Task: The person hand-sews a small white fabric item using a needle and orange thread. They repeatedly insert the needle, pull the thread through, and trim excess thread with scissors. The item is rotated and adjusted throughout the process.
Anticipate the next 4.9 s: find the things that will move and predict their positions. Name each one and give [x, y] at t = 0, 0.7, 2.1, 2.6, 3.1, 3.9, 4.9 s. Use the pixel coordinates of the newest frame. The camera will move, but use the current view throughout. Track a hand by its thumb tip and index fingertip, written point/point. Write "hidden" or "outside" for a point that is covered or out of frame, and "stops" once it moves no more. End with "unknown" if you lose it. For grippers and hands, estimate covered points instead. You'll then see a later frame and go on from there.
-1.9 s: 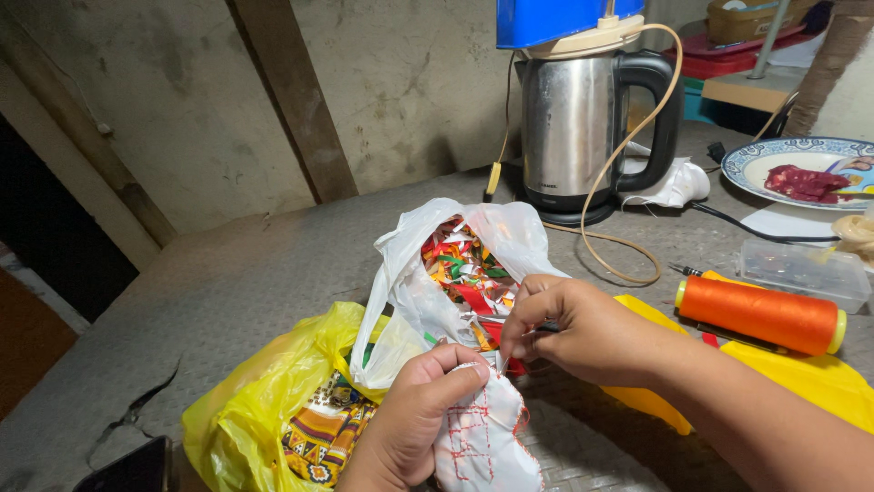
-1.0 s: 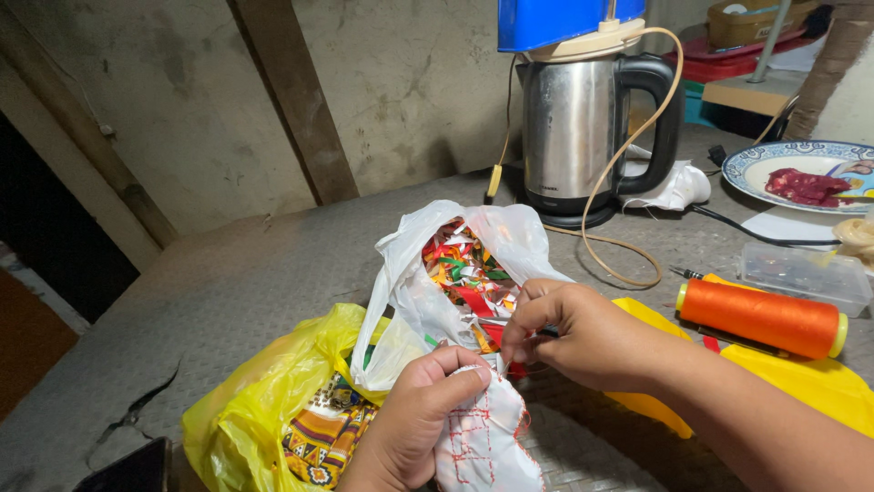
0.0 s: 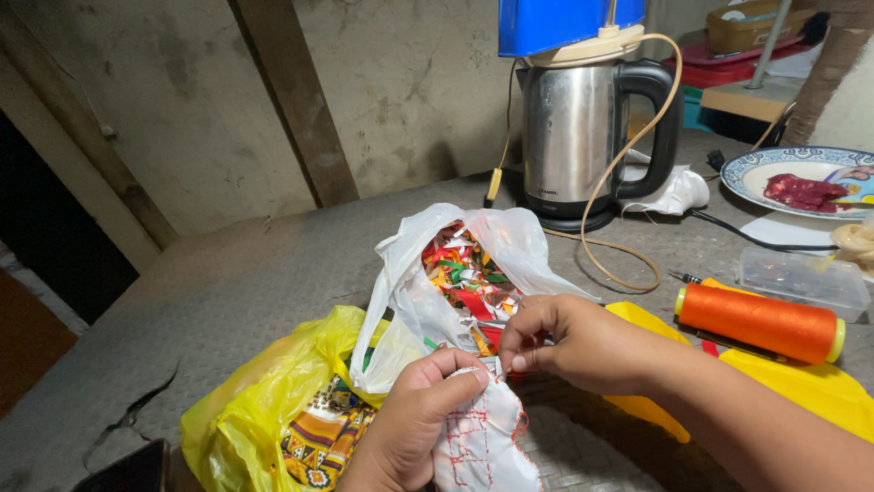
sewing needle with orange thread: [501, 374] [503, 374] hidden [521, 380] [518, 390] [510, 296] hidden
left hand: [479, 375]/[491, 373] [483, 377]/[493, 374] [472, 373]/[488, 363] [476, 370]/[488, 360] [476, 379]/[495, 335] [480, 379]/[487, 342] [472, 371]/[474, 362]
right hand: [514, 372]/[516, 372] [511, 374]/[505, 373] [754, 387]/[773, 402] [532, 390]/[532, 387] [528, 395]/[530, 394] [542, 298]/[528, 294] [847, 111]/[856, 111]

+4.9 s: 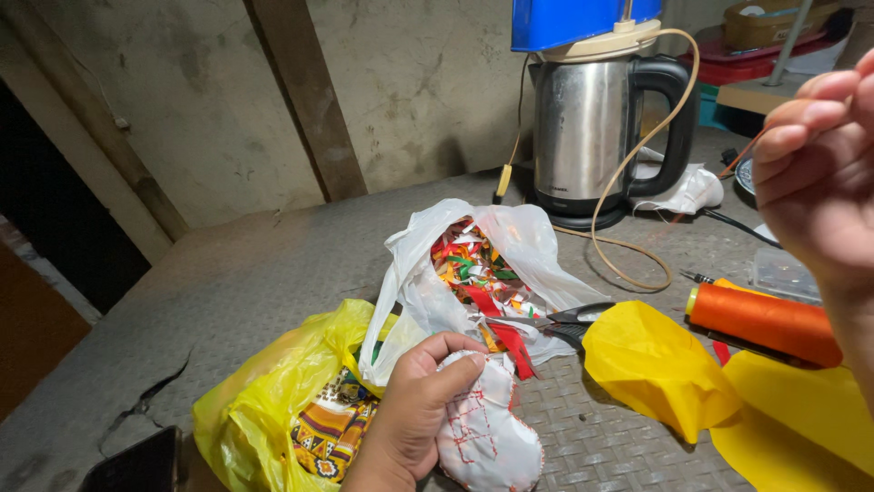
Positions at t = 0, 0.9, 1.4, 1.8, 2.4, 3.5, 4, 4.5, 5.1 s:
white fabric item with red stitching: [486, 426] [504, 433] [513, 441] [517, 418] [503, 403] stops
black-handled scissors: [557, 324] [557, 324] [557, 324] [557, 324] [557, 324] [650, 305] [590, 352] [586, 352] [582, 348]
left hand: [480, 363]/[482, 355] [483, 375]/[491, 365] [504, 399]/[522, 381] [490, 376]/[500, 346] [472, 366]/[470, 329] [470, 363]/[469, 322] [478, 367]/[476, 323] stops
right hand: [865, 107]/outside [574, 249]/[562, 243] [466, 278]/[432, 228] [596, 329]/[583, 318] [731, 348]/[691, 303] [672, 343]/[665, 290] [625, 403]/[632, 377] [618, 399]/[619, 378] [615, 396]/[615, 367]

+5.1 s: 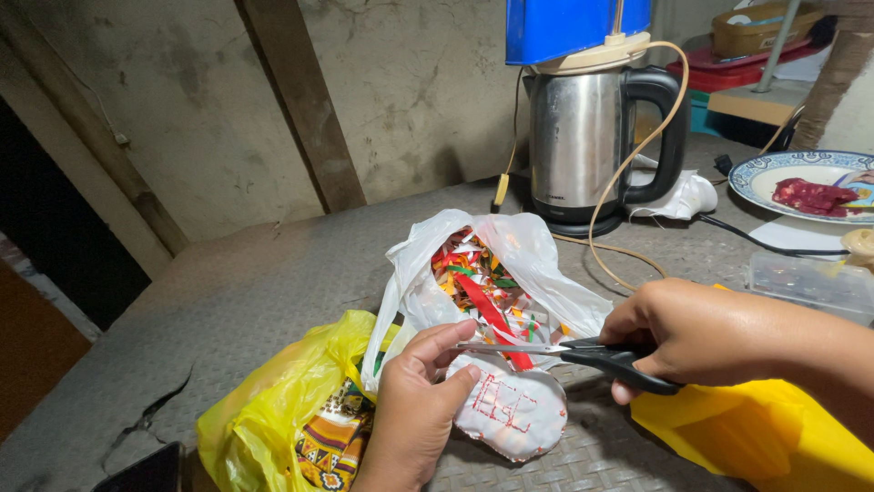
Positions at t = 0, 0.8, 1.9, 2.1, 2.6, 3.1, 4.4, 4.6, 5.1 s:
sewing needle with orange thread: hidden hidden hidden [478, 362] [482, 365] [554, 287] [487, 368] [487, 364] [485, 350]
black-handled scissors: [580, 354] [594, 352] [641, 337] stops
left hand: [479, 377]/[477, 327] [477, 373]/[473, 329] [468, 365]/[465, 338] [467, 362]/[461, 332] [437, 356]/[446, 351] [323, 329]/[332, 326] [467, 360]/[441, 306] [475, 366]/[446, 308] [476, 359]/[477, 357]
right hand: [614, 402]/[614, 374] [645, 391]/[640, 370] [498, 379]/[462, 333] [488, 370]/[486, 376] [497, 365]/[494, 370] [570, 271]/[559, 281] [509, 369]/[482, 352] [499, 367]/[482, 357] [503, 354]/[489, 348]

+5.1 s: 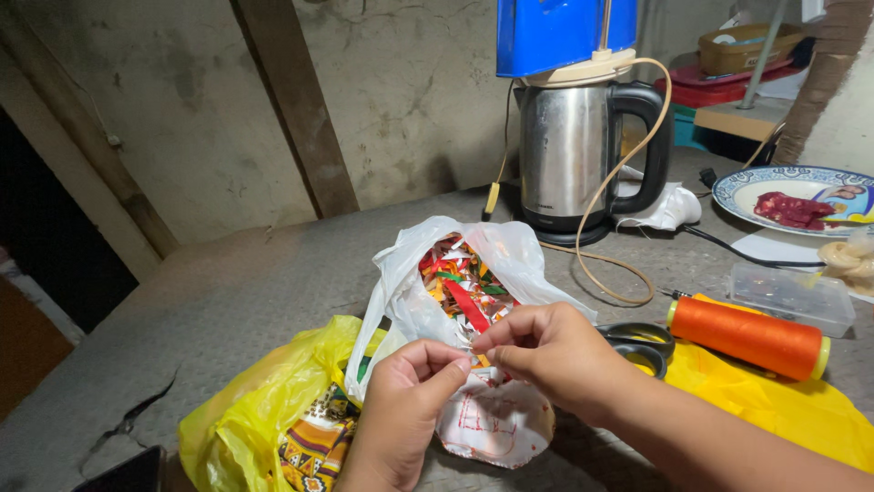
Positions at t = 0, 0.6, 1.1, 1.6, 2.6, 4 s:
sewing needle with orange thread: [475, 355] [481, 367] [487, 376] [485, 375] [466, 346] hidden
left hand: [465, 364]/[466, 362] [470, 365]/[473, 367] [474, 373]/[470, 371] [474, 368]/[476, 366] [456, 347]/[456, 345] [484, 361]/[472, 361]
right hand: [493, 359]/[479, 353] [507, 369]/[497, 369] [511, 380]/[502, 379] [509, 383]/[502, 383] [479, 354]/[476, 346] [513, 274]/[509, 287]

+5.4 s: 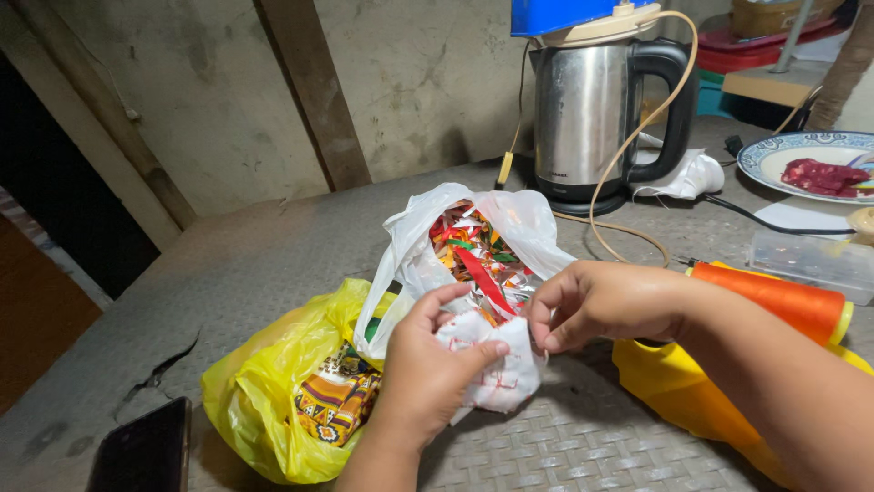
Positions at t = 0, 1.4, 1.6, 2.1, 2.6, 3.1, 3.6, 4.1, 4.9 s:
white fabric item with red stitching: [489, 362] [451, 313] [450, 311] [457, 310] [462, 309] [455, 310] [453, 312] [454, 310] [444, 309]
sewing needle with orange thread: [546, 354] [506, 321] [497, 328] [516, 344] [521, 332] [515, 342] [516, 340] [515, 337] [500, 335]
left hand: [508, 347]/[475, 288] [473, 329]/[451, 298] [483, 339]/[453, 299] [487, 340]/[465, 305] [492, 349]/[477, 312] [486, 342]/[476, 315] [480, 342]/[474, 316] [480, 342]/[474, 316] [477, 334]/[470, 312]
right hand: [547, 350]/[544, 346] [514, 317]/[513, 315] [503, 324]/[502, 328] [526, 347]/[527, 347] [528, 338]/[529, 338] [523, 347]/[525, 347] [525, 345]/[529, 346] [523, 343]/[530, 345] [507, 338]/[503, 333]

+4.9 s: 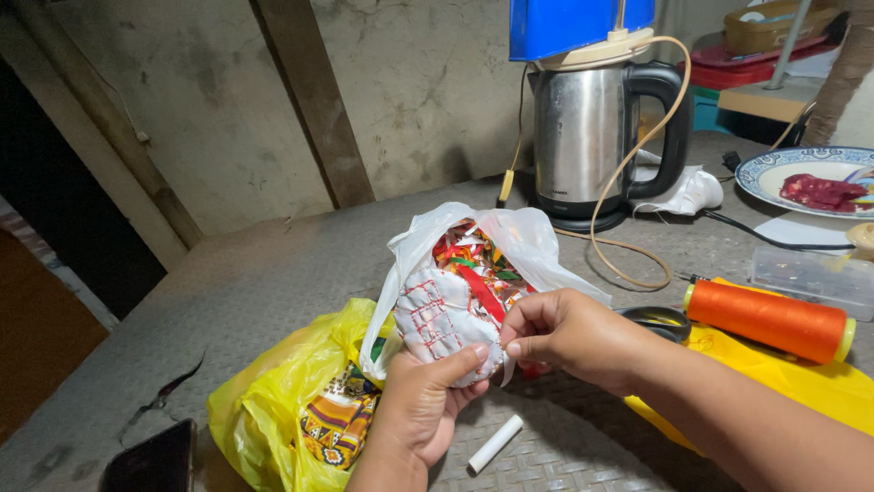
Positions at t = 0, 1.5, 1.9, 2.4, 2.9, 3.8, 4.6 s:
sewing needle with orange thread: [503, 350] [525, 308] [512, 331] [510, 335] [506, 344] [482, 350] [499, 342]
left hand: [479, 350]/[472, 327] [482, 353]/[473, 332] [483, 356]/[477, 334] [484, 358]/[478, 336] [485, 358]/[478, 336] [471, 348]/[469, 328] [460, 344]/[456, 324]
right hand: [509, 353]/[505, 348] [544, 305]/[535, 302] [529, 331]/[520, 331] [525, 336]/[516, 331] [530, 340]/[516, 338] [502, 352]/[490, 343] [528, 343]/[525, 339]

